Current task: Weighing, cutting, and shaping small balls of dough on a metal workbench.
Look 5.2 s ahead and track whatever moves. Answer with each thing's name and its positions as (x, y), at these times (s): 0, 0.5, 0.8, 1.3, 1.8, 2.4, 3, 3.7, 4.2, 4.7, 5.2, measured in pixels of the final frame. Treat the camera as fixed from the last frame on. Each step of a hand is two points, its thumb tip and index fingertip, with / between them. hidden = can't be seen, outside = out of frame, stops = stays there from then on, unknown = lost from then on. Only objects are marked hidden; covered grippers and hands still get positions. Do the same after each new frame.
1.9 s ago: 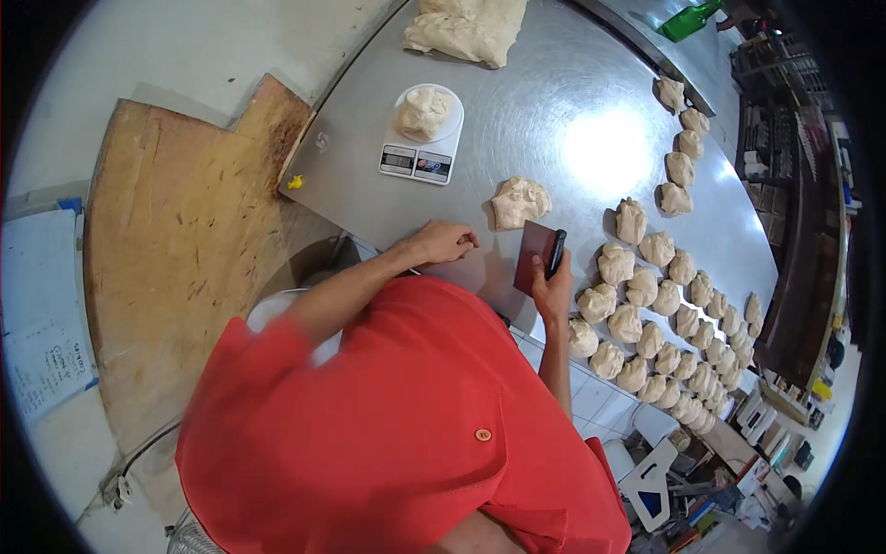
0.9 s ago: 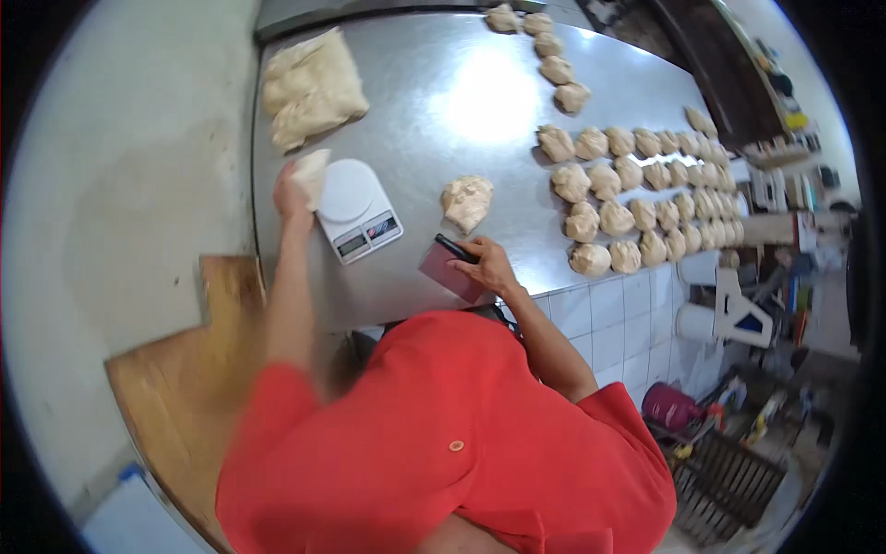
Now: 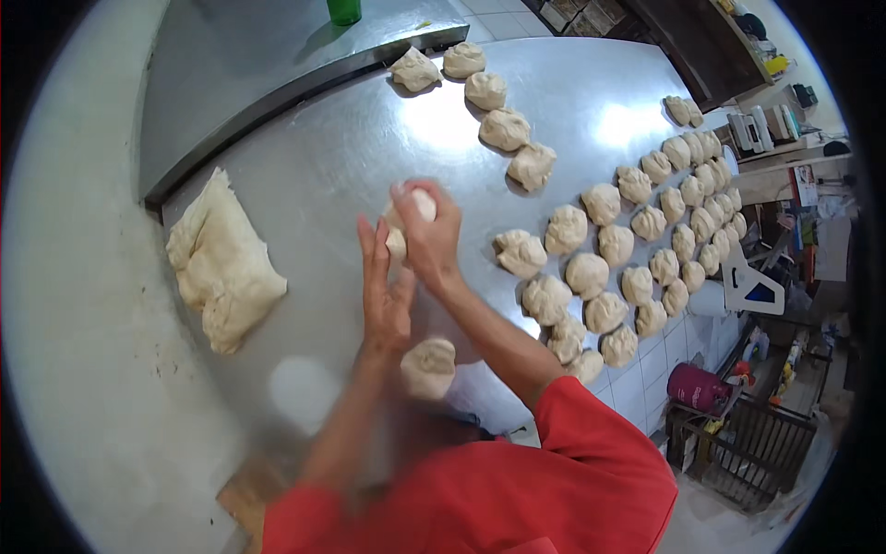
metal dough scraper with black handle: (450, 419) (450, 419) (450, 419) (443, 415) (440, 406) (433, 410) (433, 386) (243, 346) (413, 323) (424, 371) (422, 358)
small dough ball: (411, 219) (434, 114) stops
small dough ball: (429, 367) (429, 367) (429, 367) (442, 360) (297, 393) (297, 401) stops
left hand: (401, 284)/(379, 243) (356, 335)/(345, 311) (396, 390)/(383, 368) (451, 347)/(458, 321) (326, 374)/(298, 353) (268, 416)/(252, 406) (234, 334)/(215, 334) (252, 356)/(257, 350) (274, 385)/(257, 377) (288, 412)/(285, 405) (284, 411)/(282, 405)
right hand: (401, 195)/(397, 195) (430, 103)/(434, 89) (448, 355)/(478, 334) (452, 408)/(464, 384) (456, 404)/(470, 377) (448, 413)/(456, 380) (441, 379)/(452, 364) (265, 319)/(255, 312) (434, 304)/(437, 291) (450, 354)/(449, 347) (434, 347)/(441, 335)

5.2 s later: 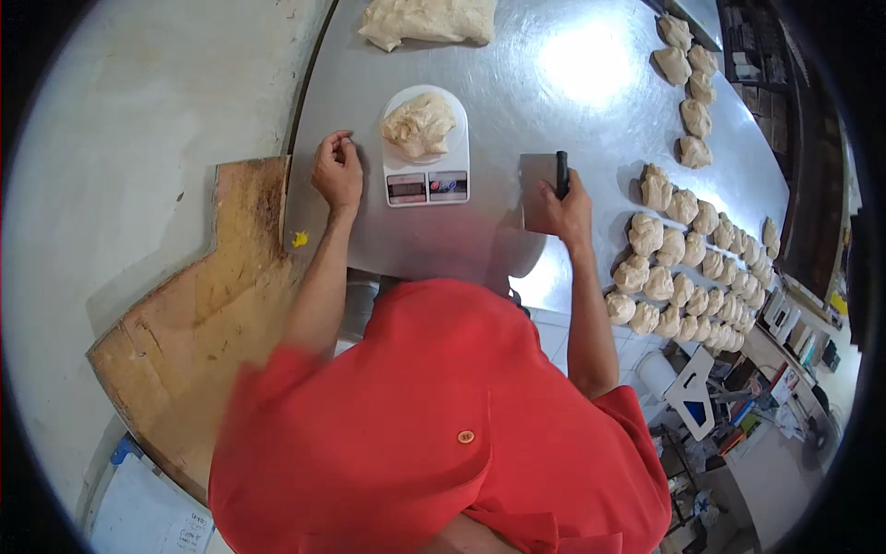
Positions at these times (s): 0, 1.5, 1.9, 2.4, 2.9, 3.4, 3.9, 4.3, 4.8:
metal dough scraper with black handle: (544, 190) (555, 213) stops
left hand: (347, 145)/(349, 138) (394, 140)/(395, 128) (442, 210)/(448, 199) (370, 165)/(377, 148) (356, 173)/(359, 157) (361, 174)/(364, 161) (366, 170)/(369, 156) (362, 140)/(363, 126) (367, 129)/(380, 120)
right hand: (549, 192)/(560, 189) (554, 205)/(573, 191) (464, 215)/(462, 189) (447, 121)/(442, 106) (558, 75)/(566, 72) (453, 235)/(455, 233) (466, 197)/(469, 196) (487, 178)/(490, 165) (398, 117)/(414, 84)

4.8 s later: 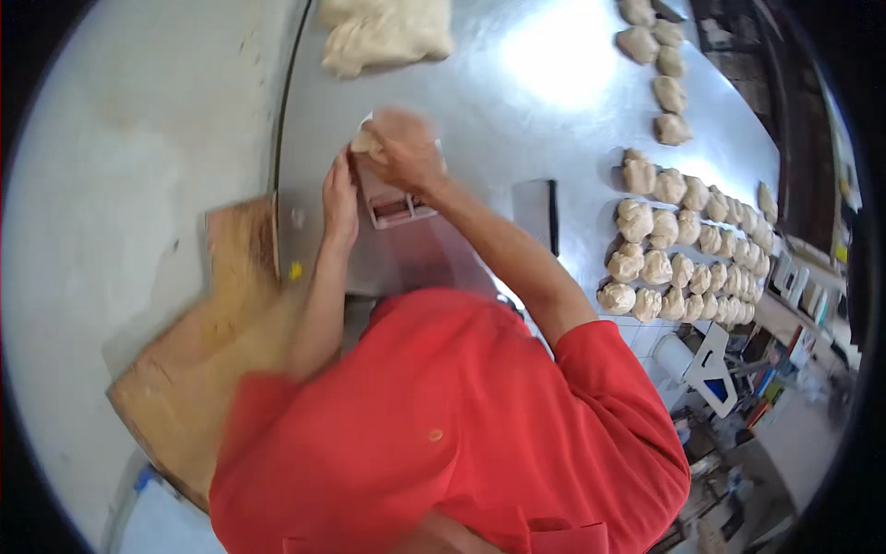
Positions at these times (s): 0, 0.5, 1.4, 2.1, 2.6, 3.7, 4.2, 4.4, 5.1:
metal dough scraper with black handle: (536, 215) (536, 215) (536, 215) (536, 215) (536, 215) outside outside outside (562, 1)
small dough ball: (377, 138) (421, 100) (589, 95) (620, 75) (624, 68) (632, 69) stops
large slab of dough: (388, 30) (388, 30) (388, 30) (388, 30) (388, 30) (385, 12) (384, 14) outside (808, 213)
left hand: (340, 158)/(353, 147) (390, 80)/(416, 74) (558, 115)/(545, 56) (375, 155)/(365, 132) (352, 165)/(343, 143) outside/(332, 3) outside outside unknown
right hand: (367, 143)/(376, 109) (468, 74)/(459, 56) (600, 80)/(588, 86) (622, 46)/(624, 53) (609, 56)/(634, 59) outside outside outside unknown

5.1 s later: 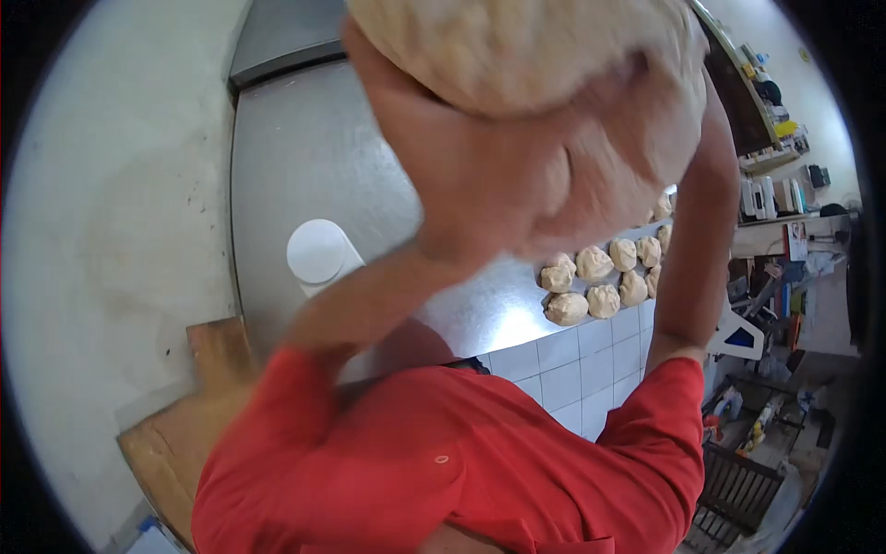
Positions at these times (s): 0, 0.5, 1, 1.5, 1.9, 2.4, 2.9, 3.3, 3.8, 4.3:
metal dough scraper with black handle: (397, 87) (507, 90) (396, 78) (276, 145) (386, 203) (478, 291) (399, 342) (407, 335) (403, 314) (434, 327)
large slab of dough: (554, 97) (432, 262) stops
small dough ball: hidden hidden hidden hidden hidden hidden hidden (402, 340) (396, 341) (418, 333)
left hand: (500, 41)/(411, 9) (412, 217)/(392, 204) (329, 345)/(315, 343) (335, 342)/(321, 340) (322, 324)/(307, 320) (435, 333)/(411, 307) (394, 356)/(396, 332) (405, 350)/(403, 337) (402, 366)/(396, 348) (433, 346)/(421, 319)
right hand: (615, 53)/(598, 27) (490, 80)/(500, 73) (396, 70)/(404, 73) (274, 153)/(271, 144) (406, 176)/(408, 167) (481, 293)/(492, 283) (406, 339)/(420, 325) (413, 330)/(430, 320) (414, 315)/(428, 307) (443, 320)/(457, 309)

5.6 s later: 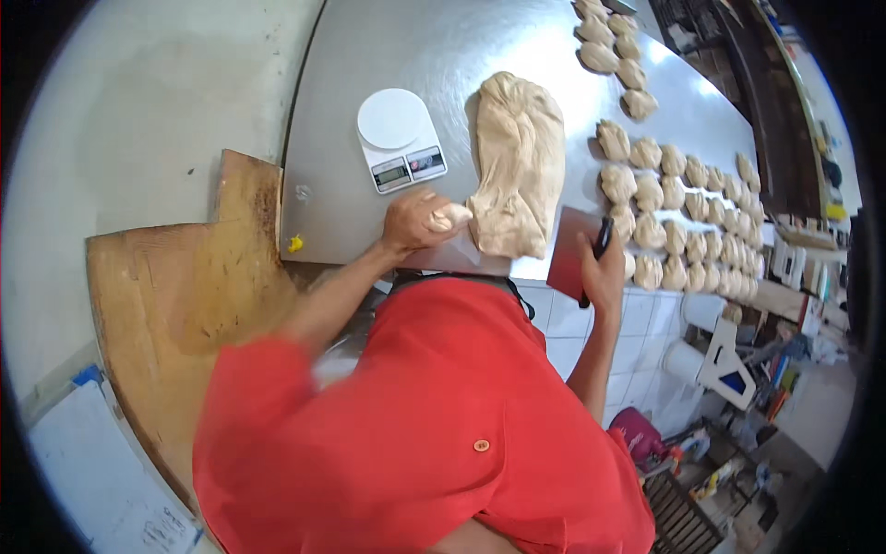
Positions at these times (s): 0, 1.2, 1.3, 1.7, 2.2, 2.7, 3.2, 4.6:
metal dough scraper with black handle: (577, 255) (492, 227) (470, 222) (454, 209) (495, 246) (551, 220) (471, 225) (540, 223)
small dough ball: (443, 217) (389, 110) stops
small scrap of dough: hidden (462, 222) (447, 227) (423, 223) hidden hidden hidden hidden
left hand: (453, 230)/(446, 208) (456, 229)/(450, 226) (448, 229)/(445, 230) (432, 229)/(430, 218) (399, 106)/(386, 81) (502, 210)/(480, 208) (446, 221)/(443, 218) (451, 207)/(443, 182)
right hand: (583, 241)/(591, 237) (494, 226)/(508, 215) (473, 227)/(488, 216) (457, 229)/(470, 219) (498, 236)/(512, 220) (561, 209)/(559, 205) (477, 230)/(491, 218) (543, 218)/(555, 207)

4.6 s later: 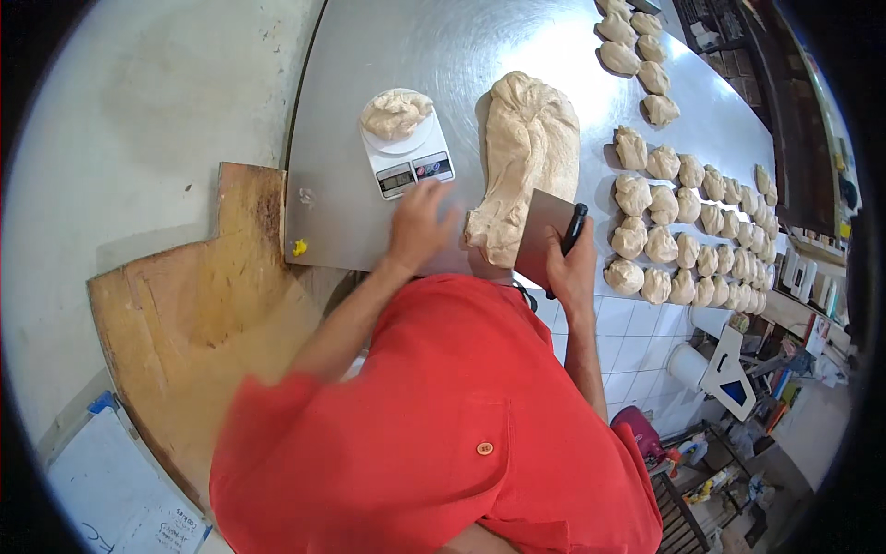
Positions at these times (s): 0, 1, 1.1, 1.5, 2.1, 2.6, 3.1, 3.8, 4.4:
metal dough scraper with black handle: (550, 240) (493, 244) (500, 240) (540, 220) (552, 203) (537, 207) (534, 207) (537, 190) (537, 190)
small scrap of dough: hidden hidden hidden hidden hidden (403, 211) (376, 101) hidden hidden
left hand: (460, 214)/(452, 187) (445, 249)/(444, 239) (428, 260)/(429, 252) (400, 139)/(395, 131) (465, 237)/(465, 226) (401, 211)/(408, 202) (381, 102)/(376, 96) (339, 172)/(346, 172) (372, 170)/(351, 147)
right hand: (553, 233)/(566, 221) (505, 245)/(509, 212) (513, 236)/(519, 206) (546, 213)/(559, 190) (553, 199)/(565, 180) (540, 198)/(550, 180) (538, 199)/(549, 180) (563, 168)/(572, 150) (415, 98)/(414, 85)

